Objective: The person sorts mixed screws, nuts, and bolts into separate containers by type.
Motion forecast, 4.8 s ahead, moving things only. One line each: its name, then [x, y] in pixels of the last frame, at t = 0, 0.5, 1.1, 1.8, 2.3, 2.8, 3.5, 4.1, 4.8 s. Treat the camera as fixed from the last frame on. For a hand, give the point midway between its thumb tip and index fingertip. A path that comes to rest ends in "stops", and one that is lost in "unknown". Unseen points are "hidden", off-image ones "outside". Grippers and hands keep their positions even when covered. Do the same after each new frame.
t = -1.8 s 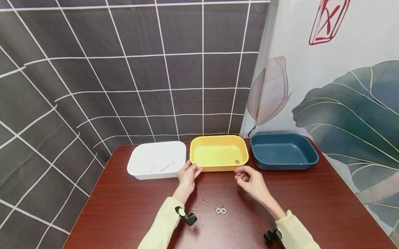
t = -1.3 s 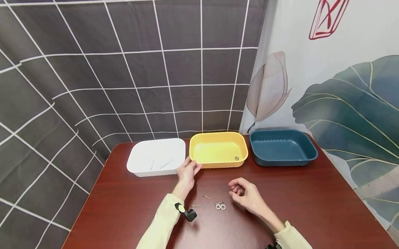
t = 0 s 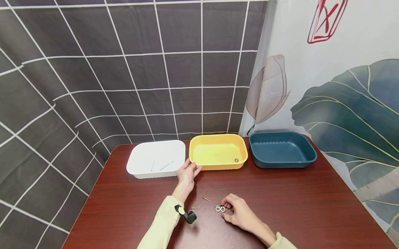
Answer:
silver hex nut: [223, 209] [224, 209] [228, 198] [228, 184] [228, 170] [232, 160] hidden hidden hidden
right hand: [225, 213] [226, 212] [231, 200] [230, 186] [230, 171] [233, 161] [238, 157] [241, 159] [234, 187]

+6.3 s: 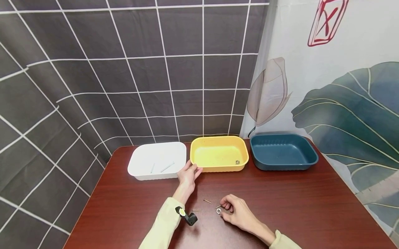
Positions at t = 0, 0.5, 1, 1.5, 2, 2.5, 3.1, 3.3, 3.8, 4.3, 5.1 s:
silver hex nut: [219, 211] [219, 211] [219, 211] [220, 211] [225, 197] [232, 172] [234, 160] [234, 160] [234, 160] hidden hidden
right hand: [223, 212] [221, 214] [221, 214] [222, 213] [228, 200] [234, 175] [237, 161] [236, 161] [236, 161] [248, 154] [285, 155]

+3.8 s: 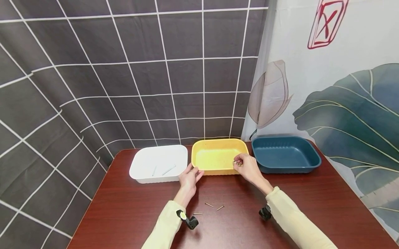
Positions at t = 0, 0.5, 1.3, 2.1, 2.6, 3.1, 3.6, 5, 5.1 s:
thin brass screw: [198, 214] [198, 214] [198, 214] [198, 214] [198, 214] [198, 214] [198, 214] [210, 193] [215, 189]
left hand: [198, 166] [198, 166] [196, 170] [186, 196] [192, 206] [199, 212] [200, 215] [211, 196] [216, 192]
right hand: [237, 163] [249, 156] [286, 158] [325, 165] [331, 163] [323, 163] stops

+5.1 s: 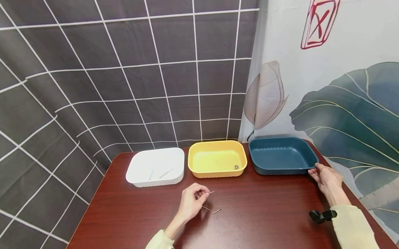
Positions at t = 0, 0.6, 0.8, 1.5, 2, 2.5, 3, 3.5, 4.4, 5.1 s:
thin brass screw: [211, 192] [242, 169] [251, 162] [271, 157] hidden hidden hidden hidden hidden hidden
left hand: [211, 194] [243, 168] [251, 164] [273, 159] [271, 158] [227, 173] [210, 192] [208, 203] [210, 209] [211, 211]

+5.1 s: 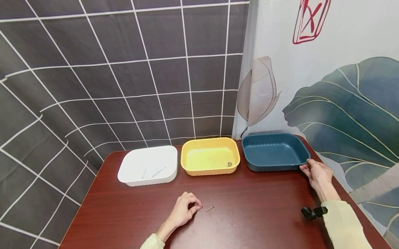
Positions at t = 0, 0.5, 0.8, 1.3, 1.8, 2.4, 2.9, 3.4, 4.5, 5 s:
thin brass screw: [201, 207] [205, 196] [218, 181] [236, 163] [256, 155] [266, 155] hidden hidden hidden hidden
left hand: [203, 209] [207, 197] [219, 183] [238, 164] [258, 156] [267, 156] [258, 158] [224, 180] [214, 209] [215, 210]

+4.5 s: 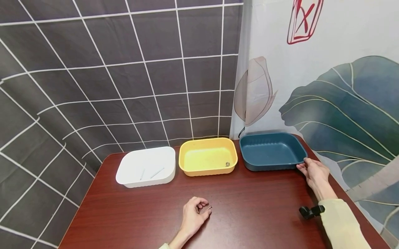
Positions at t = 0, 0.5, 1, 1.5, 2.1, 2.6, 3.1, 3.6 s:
thin brass screw: [209, 208] [209, 208] [210, 208] [209, 205] [216, 188] [230, 174] [247, 158] [261, 150]
left hand: [212, 209] [212, 210] [213, 209] [212, 206] [218, 190] [232, 176] [250, 159] [265, 152]

